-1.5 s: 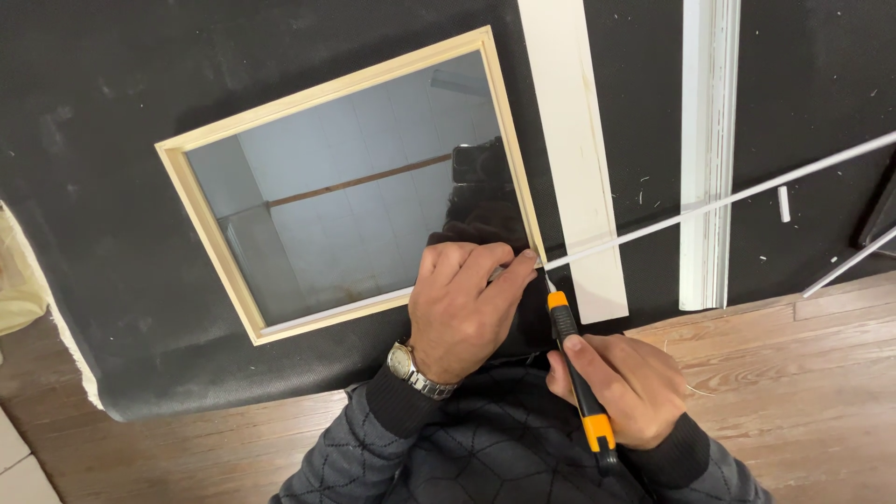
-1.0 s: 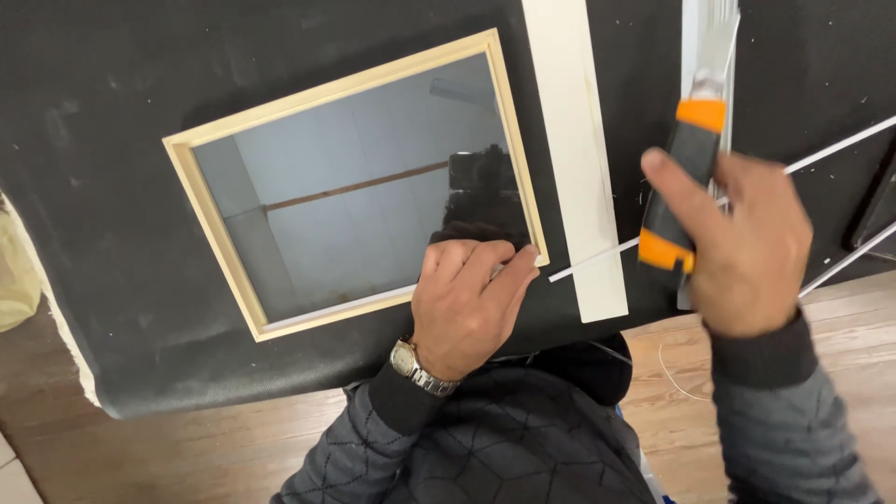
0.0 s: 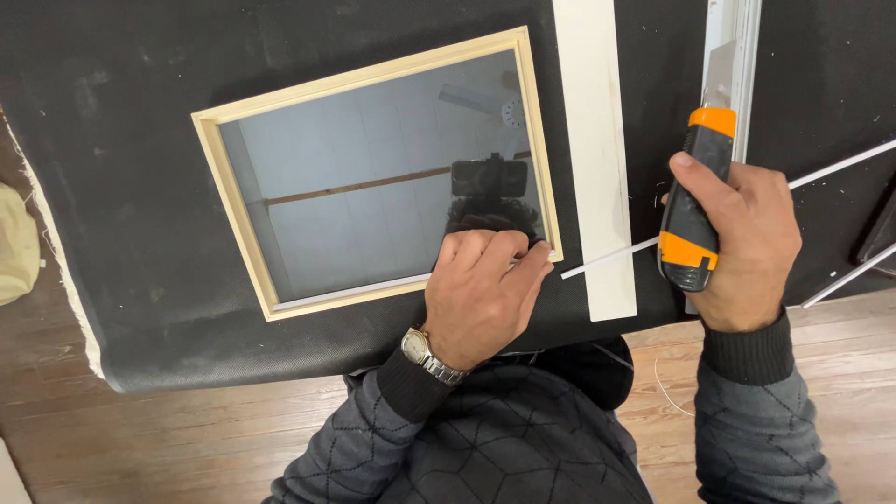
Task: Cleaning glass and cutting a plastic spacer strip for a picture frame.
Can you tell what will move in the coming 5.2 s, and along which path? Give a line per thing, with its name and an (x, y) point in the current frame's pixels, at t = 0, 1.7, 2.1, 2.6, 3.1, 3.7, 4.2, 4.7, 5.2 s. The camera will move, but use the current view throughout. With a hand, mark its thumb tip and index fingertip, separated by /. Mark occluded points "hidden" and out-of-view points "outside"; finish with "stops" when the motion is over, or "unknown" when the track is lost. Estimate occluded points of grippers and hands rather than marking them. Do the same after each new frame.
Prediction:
orange and black utility knife: (701, 175) (683, 169) (669, 150) (679, 142) (679, 142) (679, 142) (679, 142) (727, 155) (666, 450)
thin white plastic spacer strip: (406, 281) (401, 292) (410, 291) (416, 286) (412, 286) (406, 304) (431, 361) (431, 357) (427, 366)
left hand: (548, 266)/(545, 244) (280, 332)/(262, 319) (285, 326)/(267, 312) (294, 326)/(277, 310) (296, 321)/(278, 311) (465, 359)/(465, 323) (541, 357)/(561, 320) (541, 342)/(575, 304) (530, 339)/(578, 302)
right hand: (677, 208)/(684, 166) (691, 174)/(673, 141) (695, 195)/(659, 152) (645, 226)/(622, 205) (544, 281)/(546, 259) (556, 310)/(574, 295) (647, 176)/(708, 120) (713, 151)/(754, 133) (696, 411)/(624, 360)

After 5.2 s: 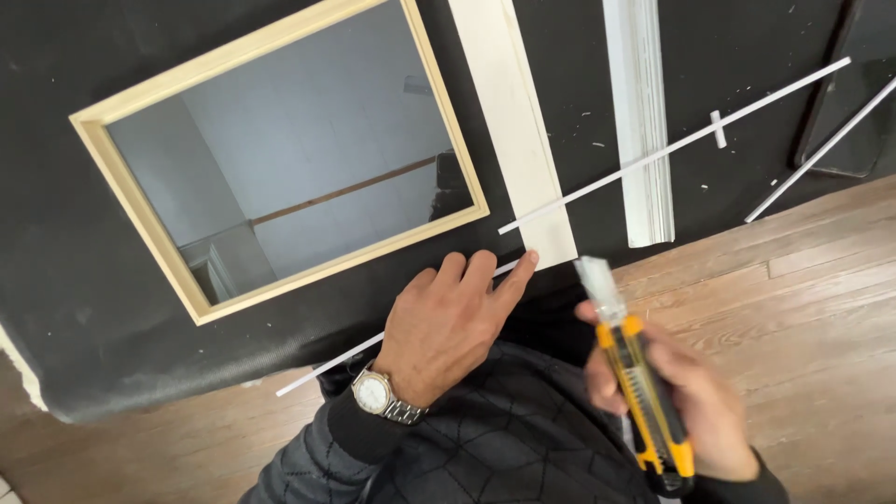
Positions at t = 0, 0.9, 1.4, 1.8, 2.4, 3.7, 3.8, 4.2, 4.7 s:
orange and black utility knife: (637, 381) (584, 328) (578, 327) stops
right hand: (664, 335)/(590, 300) (573, 344)/(586, 290) stops

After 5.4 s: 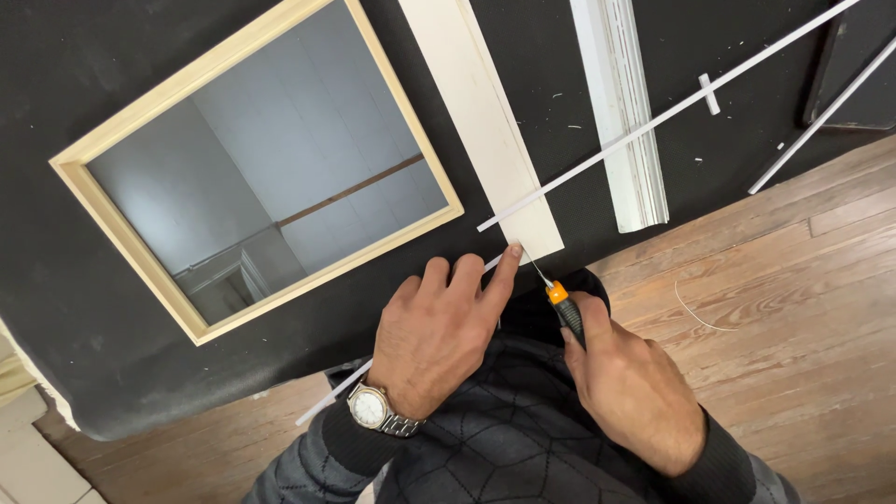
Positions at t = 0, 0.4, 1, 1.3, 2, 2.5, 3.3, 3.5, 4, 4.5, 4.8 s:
orange and black utility knife: (573, 321) (620, 320) (540, 223) (527, 215) (441, 343) (426, 407) outside outside outside outside outside
thin white plastic spacer strip: (368, 365) (361, 359) (320, 354) (368, 321) (276, 474) outside outside outside outside outside outside
left hand: (482, 300)/(515, 245) (472, 297)/(509, 243) (417, 322)/(417, 285) (347, 358)/(336, 332) (352, 465)/(346, 458) (316, 500)/(306, 497) outside outside outside outside outside
right hand: (565, 339)/(578, 296) (612, 335)/(625, 287) (515, 258)/(522, 257) (492, 264)/(498, 269) (435, 374)/(409, 343) (419, 414)/(400, 385) outside outside outside (373, 497)/outside (370, 503)/outside

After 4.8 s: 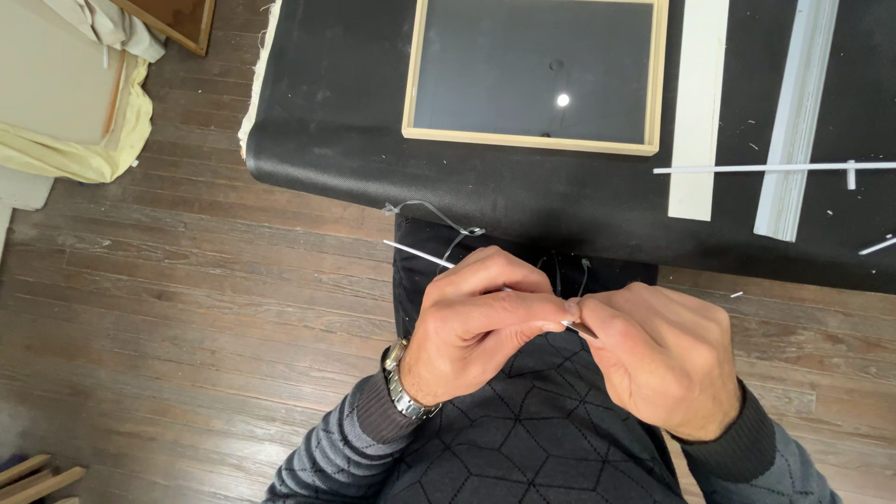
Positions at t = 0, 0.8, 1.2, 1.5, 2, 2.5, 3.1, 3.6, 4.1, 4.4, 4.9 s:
orange and black utility knife: (588, 333) (588, 334) (598, 373) (632, 335) (601, 299) (598, 301) (601, 301) (597, 303) (594, 306) stops
thin white plastic spacer strip: (451, 266) (454, 267) (477, 294) (532, 262) (540, 279) (544, 261) (545, 261) (545, 262) (543, 264) (539, 269) (534, 271)
left hand: (553, 326)/(565, 310) (559, 328)/(571, 311) (535, 291)/(543, 279) (526, 274)/(534, 268) (535, 279)/(539, 276) (534, 273)/(544, 270) (537, 272)/(547, 270) (534, 274)/(545, 270) (534, 277)/(543, 272) stops
right hand: (575, 322)/(590, 305) (572, 326)/(588, 306) (634, 309)/(590, 306) (604, 331)/(616, 286) (599, 320)/(590, 246) (602, 321)/(589, 246) (605, 322)/(590, 250) (599, 327)/(585, 250) (592, 328)/(588, 260) stops

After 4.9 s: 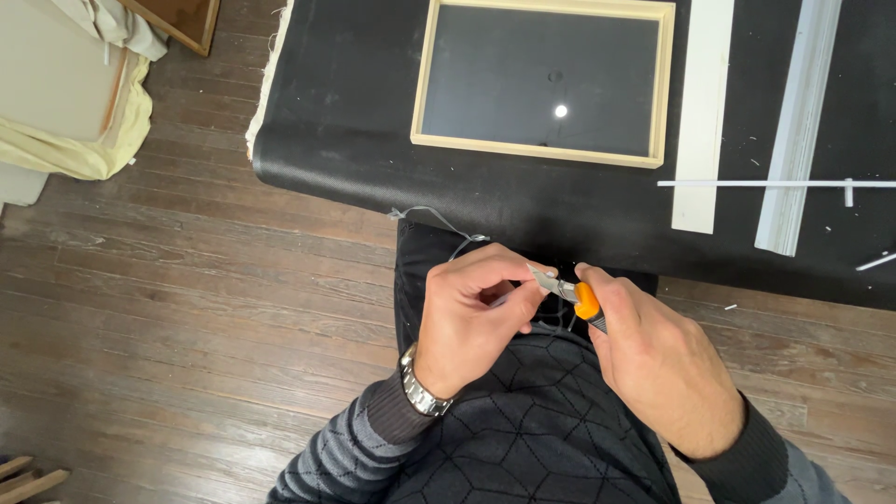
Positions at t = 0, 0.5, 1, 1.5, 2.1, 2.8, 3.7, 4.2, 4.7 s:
orange and black utility knife: (595, 314) (598, 317) (591, 309) (627, 296) (633, 300) (585, 328) (590, 338) (606, 339) (620, 340)
thin white plastic spacer strip: (540, 274) (545, 279) (505, 283) (435, 251) (440, 302) (458, 273) (472, 268) (459, 274) (539, 276)
left hand: (542, 287)/(549, 278) (543, 290)/(552, 280) (513, 245)/(522, 228) (288, 209)/(273, 192) (552, 317)/(579, 279) (558, 316)/(566, 303) (563, 330)/(572, 316) (562, 325)/(568, 311) (536, 284)/(540, 279)
right hand: (591, 332)/(588, 268) (591, 327)/(591, 267) (546, 329)/(547, 302) (582, 308)/(582, 300) (582, 308)/(587, 300) (584, 321)/(595, 310) (584, 330)/(596, 315) (608, 326)/(604, 322) (598, 348)/(607, 307)

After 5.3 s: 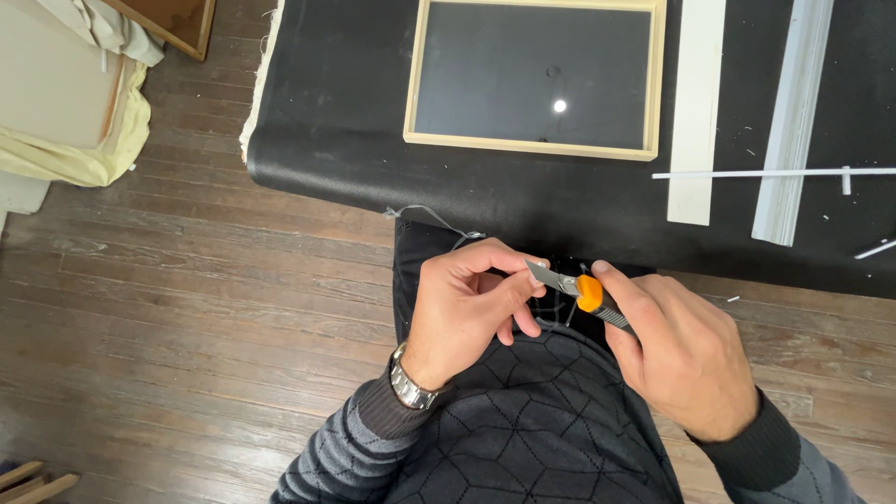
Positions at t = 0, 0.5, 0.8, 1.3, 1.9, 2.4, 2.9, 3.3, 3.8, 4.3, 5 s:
orange and black utility knife: (606, 309) (605, 309) (604, 309) (602, 312) (601, 312) (604, 319) (651, 280) (658, 227) (604, 216) stops
thin white plastic spacer strip: (535, 280) (535, 276) (535, 274) (534, 277) (534, 277) (541, 283) (477, 309) (455, 220) (496, 196) (553, 220) (516, 204)
left hand: (528, 276)/(534, 272) (528, 274)/(538, 268) (529, 275)/(537, 272) (525, 280)/(534, 276) (529, 282)/(535, 274) (538, 289)/(544, 280) (505, 258)/(513, 244) (318, 171)/(316, 162) (376, 163)/(383, 161) (381, 188)/(357, 151) (412, 204)/(408, 185)
right hand: (610, 321)/(604, 264) (606, 325)/(600, 267) (608, 326)/(601, 269) (607, 329)/(599, 271) (603, 326)/(598, 268) (603, 330)/(602, 275) (634, 294)/(649, 247) (648, 252)/(653, 201) (623, 243)/(634, 222) (681, 218)/(680, 209) (633, 227)/(629, 201)

